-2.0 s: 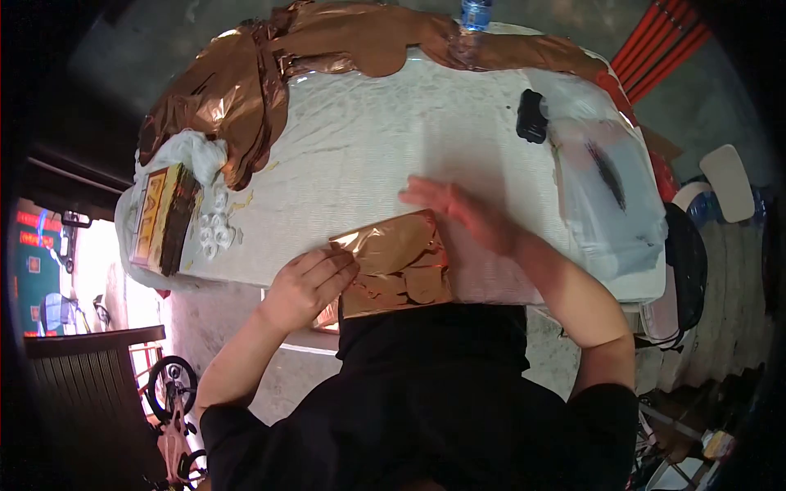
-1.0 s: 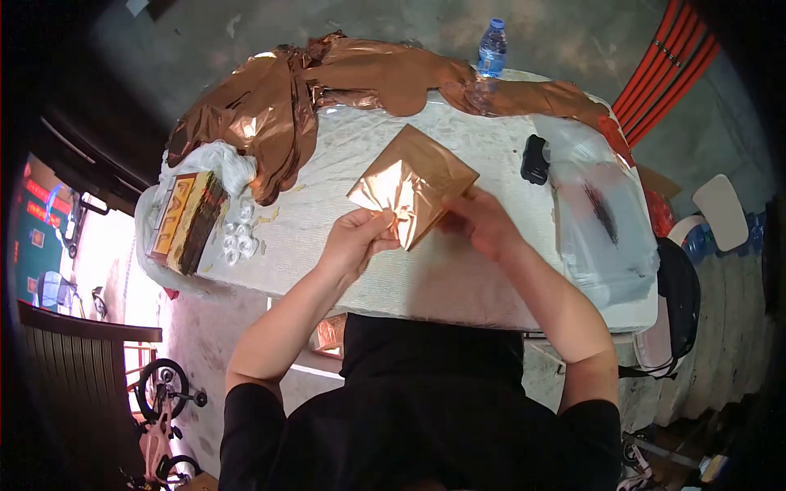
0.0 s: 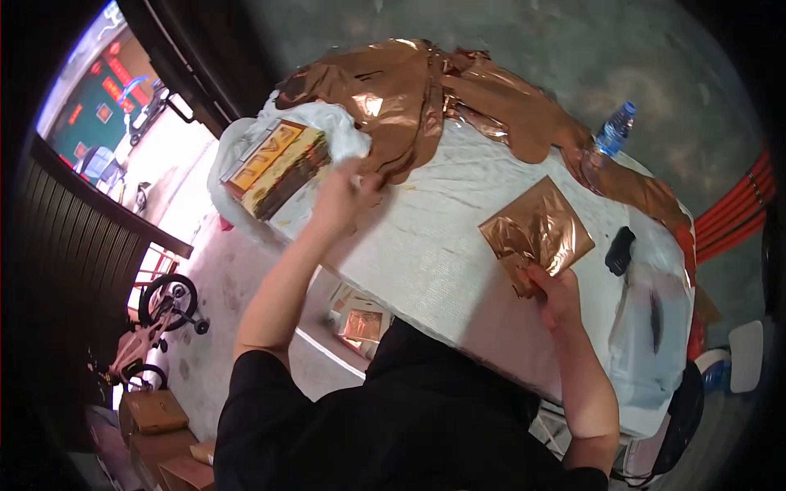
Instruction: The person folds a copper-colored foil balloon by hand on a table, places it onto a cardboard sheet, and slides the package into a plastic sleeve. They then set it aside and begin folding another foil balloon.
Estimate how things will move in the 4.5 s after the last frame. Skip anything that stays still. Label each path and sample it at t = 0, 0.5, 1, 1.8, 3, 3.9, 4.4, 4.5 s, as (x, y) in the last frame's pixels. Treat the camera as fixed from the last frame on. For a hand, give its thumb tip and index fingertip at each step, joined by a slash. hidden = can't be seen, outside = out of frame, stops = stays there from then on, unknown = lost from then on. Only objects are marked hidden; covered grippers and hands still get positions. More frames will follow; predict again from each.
folded copper foil balloon: (537, 234) (533, 234) (532, 236) (559, 228) (518, 242) (552, 228) stops
cardboard backing sheet: hidden hidden (264, 157) (460, 255) (475, 269) stops
small white ribbon coil: (345, 187) (345, 187) (345, 187) (345, 187) (345, 187) (434, 215) (490, 266) (490, 266)
left hand: (374, 180)/(368, 164) (324, 151)/(315, 132) (306, 131)/(301, 116) (451, 188)/(447, 196) (433, 228)/(429, 225) (422, 219)/(423, 213) (433, 256)/(442, 238) (435, 283)/(451, 257)
right hand: (532, 269)/(530, 257) (528, 266)/(527, 254) (527, 272)/(525, 256) (552, 263)/(550, 251) (511, 277)/(510, 272) (547, 258)/(546, 254) (556, 257)/(556, 257) (555, 258)/(553, 257)

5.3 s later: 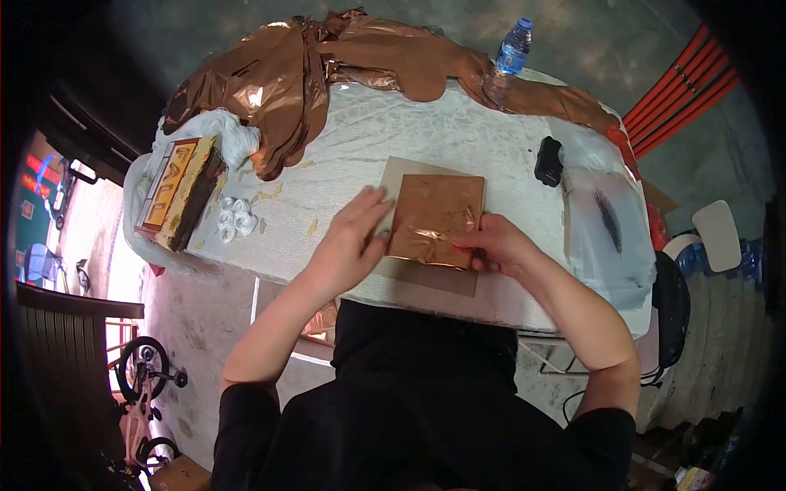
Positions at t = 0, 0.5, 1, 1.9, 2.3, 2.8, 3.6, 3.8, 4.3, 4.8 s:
folded copper foil balloon: (436, 220) (439, 222) (440, 220) (451, 223) (490, 231) stops
cardboard backing sheet: (429, 226) (429, 226) (432, 226) (443, 229) (489, 236) (488, 237) (491, 235) (493, 235) (490, 238) (486, 235)
clear plastic sleeve: hidden hidden hidden hidden hidden hidden (605, 235) (611, 230) (572, 164) (370, 203)
left hand: (377, 233)/(386, 198) (425, 256)/(441, 214) (427, 255)/(440, 214) (429, 260)/(443, 208) (487, 270)/(492, 216) (440, 269)/(453, 222) (583, 227)/(578, 219) (584, 223)/(579, 218) (548, 138)/(545, 134) (326, 199)/(332, 197)
right hand: (450, 236)/(456, 242) (454, 238)/(459, 249) (452, 259)/(463, 197) (506, 234)/(509, 194) (497, 229)/(499, 196) (489, 235)/(500, 195) (489, 232)/(499, 191) (489, 236)/(494, 206) (485, 237)/(499, 198) (487, 235)/(499, 194)

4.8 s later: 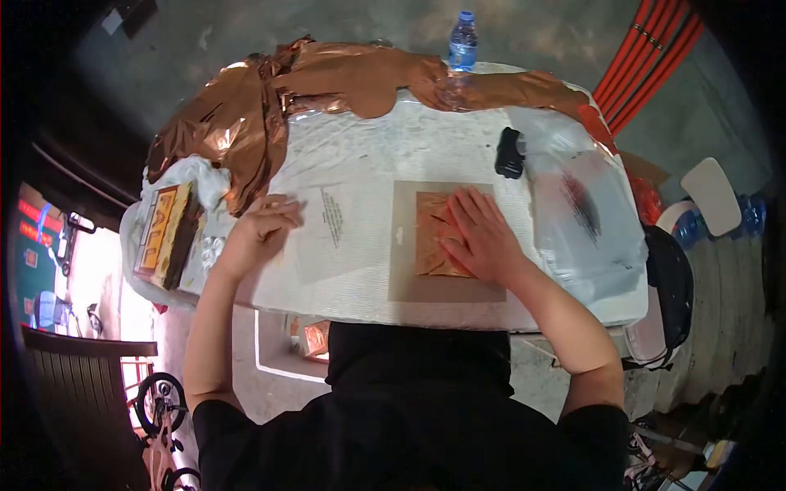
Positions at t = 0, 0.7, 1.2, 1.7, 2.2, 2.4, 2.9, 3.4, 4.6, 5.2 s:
folded copper foil balloon: (450, 233) hidden hidden (449, 232) (416, 227) hidden hidden hidden hidden hidden
cardboard backing sheet: (446, 241) hidden hidden (443, 236) (412, 234) hidden hidden hidden hidden hidden
clear plastic sleeve: (336, 225) (311, 222) (312, 229) stops
left hand: (286, 229)/(290, 226) (324, 281)/(325, 264) (390, 222)/(386, 209) (394, 207)/(397, 212) (365, 223)/(356, 232) (350, 225)/(339, 214) (347, 228)/(343, 213) (341, 223)/(341, 209) (349, 231)/(346, 210) (348, 228)/(342, 218)

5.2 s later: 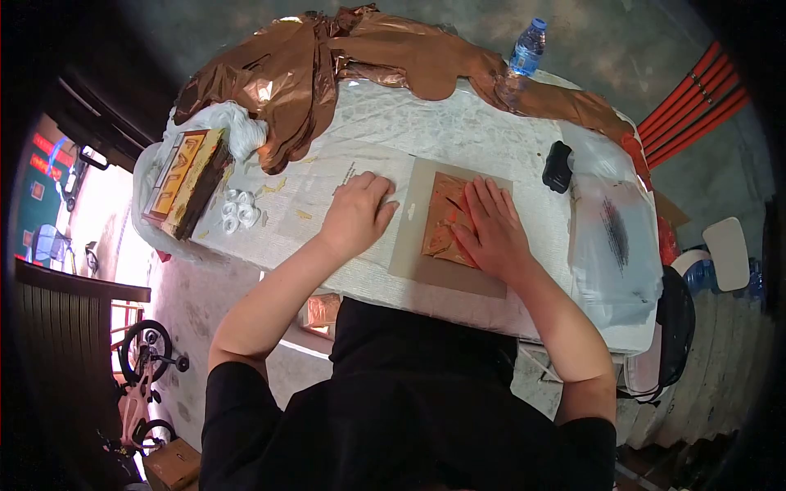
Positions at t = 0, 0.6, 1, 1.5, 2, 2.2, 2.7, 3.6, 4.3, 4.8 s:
folded copper foil balloon: hidden (459, 220) (458, 221) (458, 221) (458, 221) (458, 222) (456, 225) (453, 226) (455, 225) (440, 223)
cardboard backing sheet: hidden (454, 227) (454, 226) (453, 226) (453, 226) (454, 227) (454, 228) (454, 228) (454, 225) (437, 223)
clear plastic sleeve: (348, 201) (347, 201) (351, 202) (353, 204) (362, 211) (363, 212) (364, 211) (379, 213) stops
left hand: (392, 206)/(387, 195) (392, 200)/(388, 191) (395, 212)/(399, 199) (391, 232)/(388, 219) (420, 234)/(411, 225) (419, 221)/(406, 219) (419, 219)/(407, 220) (413, 255)/(427, 190) (423, 253)/(429, 185) (426, 255)/(436, 187)

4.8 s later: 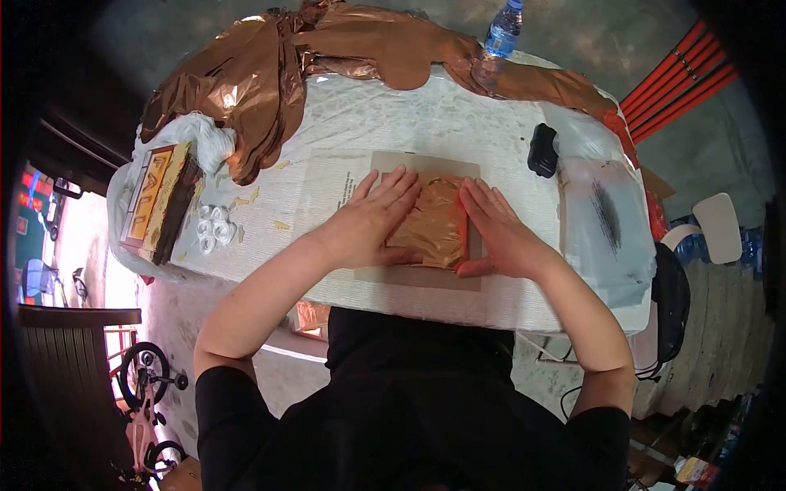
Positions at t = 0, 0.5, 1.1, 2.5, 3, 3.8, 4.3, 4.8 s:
folded copper foil balloon: (425, 221) (400, 218) (403, 220) (379, 219) (393, 204) (381, 188) (381, 185) (381, 182)
cardboard backing sheet: (421, 221) (396, 218) (398, 219) (367, 214) (393, 195) (382, 186) (379, 178) (379, 177)
clear plastic sleeve: (361, 212) (370, 215) (375, 216) (367, 214) (393, 195) (382, 186) (379, 178) (379, 177)
left hand: (413, 256)/(417, 183) (408, 260)/(417, 189) (412, 260)/(416, 183) (418, 272)/(403, 206) (371, 268)/(386, 220) (405, 306)/(416, 265) (387, 238)/(384, 213) (382, 229)/(385, 213)
right hand: (460, 272)/(464, 187) (433, 271)/(442, 185) (432, 272)/(441, 189) (438, 190)/(438, 161) (470, 244)/(475, 225) (418, 229)/(426, 227) (438, 224)/(432, 197) (433, 219)/(432, 202)

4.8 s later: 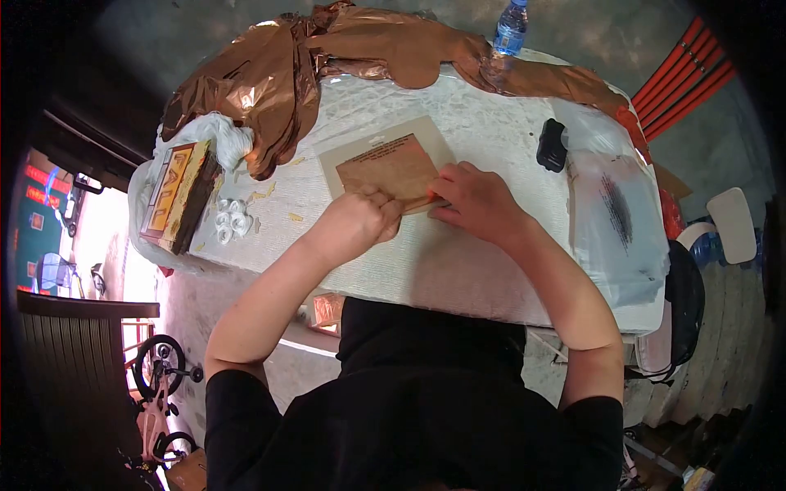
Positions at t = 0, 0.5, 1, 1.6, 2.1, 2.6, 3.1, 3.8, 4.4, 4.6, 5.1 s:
folded copper foil balloon: (391, 176) (390, 176) (391, 180) (379, 171) (380, 170) (379, 173) (389, 170) (424, 167) (420, 171) stops
cardboard backing sheet: (388, 171) (389, 171) (393, 175) (380, 166) (380, 165) (377, 170) (390, 164) (424, 161) (420, 165) stops
clear plastic sleeve: (388, 171) (389, 171) (393, 175) (380, 166) (380, 165) (377, 170) (390, 164) (424, 161) (420, 165) stops
left hand: (391, 221)/(394, 206) (402, 241)/(408, 218) (408, 251)/(408, 215) (403, 256)/(408, 225) (390, 264)/(407, 228) (326, 197)/(336, 179) (416, 206)/(420, 182) (442, 202)/(445, 191) (440, 195)/(443, 186) (440, 193)/(443, 183) (442, 200)/(436, 195)
right hand: (441, 212)/(440, 195) (437, 208)/(442, 202) (421, 217)/(424, 208) (405, 200)/(411, 196) (435, 212)/(430, 196) (433, 212)/(430, 184) (449, 215)/(457, 209) (584, 138)/(588, 136) (540, 233)/(543, 231) (521, 224)/(530, 228) (490, 198)/(494, 193)

